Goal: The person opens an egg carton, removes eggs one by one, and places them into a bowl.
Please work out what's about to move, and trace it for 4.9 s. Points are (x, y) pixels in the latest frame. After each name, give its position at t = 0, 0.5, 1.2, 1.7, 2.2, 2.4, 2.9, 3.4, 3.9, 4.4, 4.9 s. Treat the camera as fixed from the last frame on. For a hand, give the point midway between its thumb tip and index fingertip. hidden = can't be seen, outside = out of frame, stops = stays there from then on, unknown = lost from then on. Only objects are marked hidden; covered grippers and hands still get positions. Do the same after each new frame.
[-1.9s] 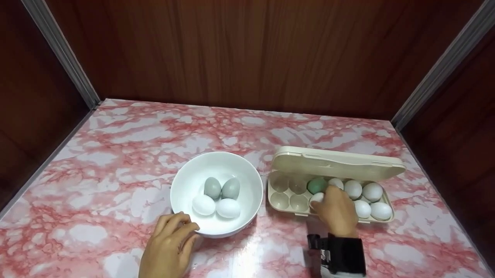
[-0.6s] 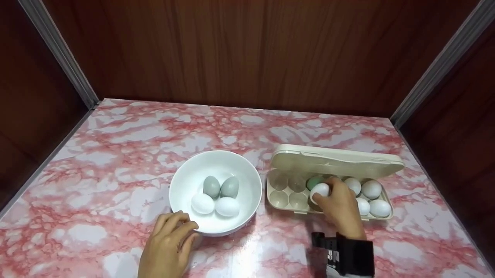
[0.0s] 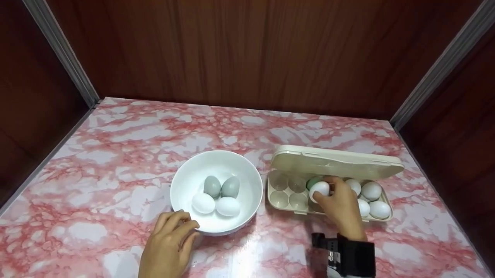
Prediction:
white egg: (319, 191) (308, 189) (283, 184) (265, 178) (248, 168) (242, 163) (226, 159) (225, 164) (222, 173) (225, 180) (226, 183)
right hand: (323, 183) (311, 182) (286, 180) (266, 174) (248, 165) (241, 160) (227, 157) (227, 163) (224, 168) (229, 175) (231, 178)

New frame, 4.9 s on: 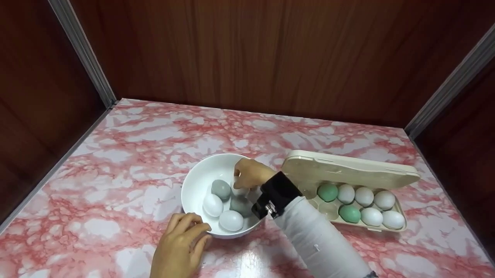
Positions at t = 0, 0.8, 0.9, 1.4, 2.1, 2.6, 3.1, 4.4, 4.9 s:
right hand: (242, 181) (246, 172) (246, 171) (263, 170) (315, 177) (332, 179) (326, 186) stops

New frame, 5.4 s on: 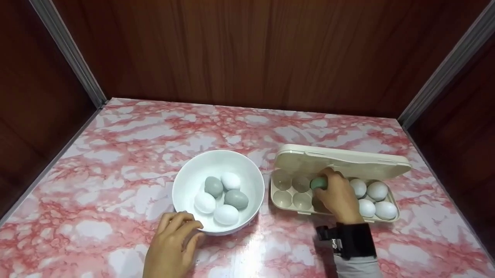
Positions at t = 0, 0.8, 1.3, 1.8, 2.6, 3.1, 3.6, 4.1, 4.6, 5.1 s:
green egg: (319, 183) (323, 181) (321, 178) (315, 178) (296, 178) (280, 173) (250, 169) (233, 162) (224, 157) (213, 162)
right hand: (323, 180) (327, 172) (323, 171) (315, 171) (299, 173) (281, 169) (251, 165) (235, 158) (225, 152) (213, 158)

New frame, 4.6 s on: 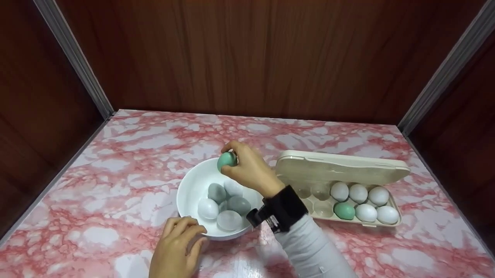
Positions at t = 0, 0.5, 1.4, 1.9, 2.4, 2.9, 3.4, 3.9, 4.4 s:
green egg: (227, 162) (215, 168) (205, 187) (206, 190) stops
right hand: (227, 158) (216, 165) (208, 182) (212, 186) (217, 186) (221, 172) (248, 167) (280, 171) (325, 174)

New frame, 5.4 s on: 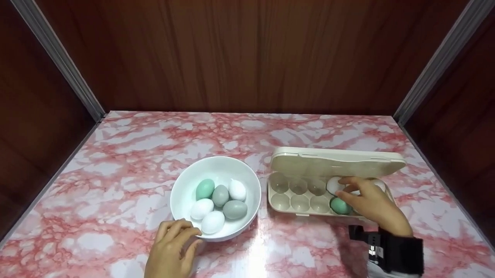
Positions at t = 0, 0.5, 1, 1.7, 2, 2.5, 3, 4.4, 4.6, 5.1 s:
green egg: (340, 205) (338, 207) (335, 203) (335, 204) (336, 204) (337, 203) (337, 200) (315, 190) (301, 193) (280, 200)
right hand: (339, 185) (339, 201) (336, 204) (340, 203) (340, 204) (341, 206) (339, 202) (316, 186) (302, 190) (280, 196)

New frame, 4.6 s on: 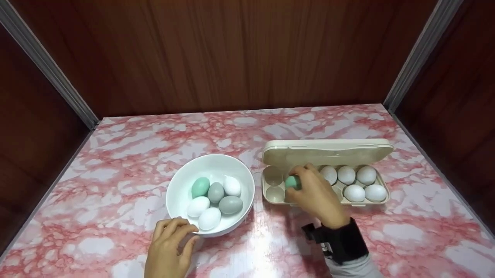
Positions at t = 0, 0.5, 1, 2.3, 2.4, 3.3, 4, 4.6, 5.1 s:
green egg: (292, 184) (271, 192) (254, 190) (215, 167) (215, 168) (215, 178) stops
right hand: (294, 181) (272, 188) (256, 187) (218, 165) (218, 164) (226, 172) (221, 166) (244, 158) (294, 160)

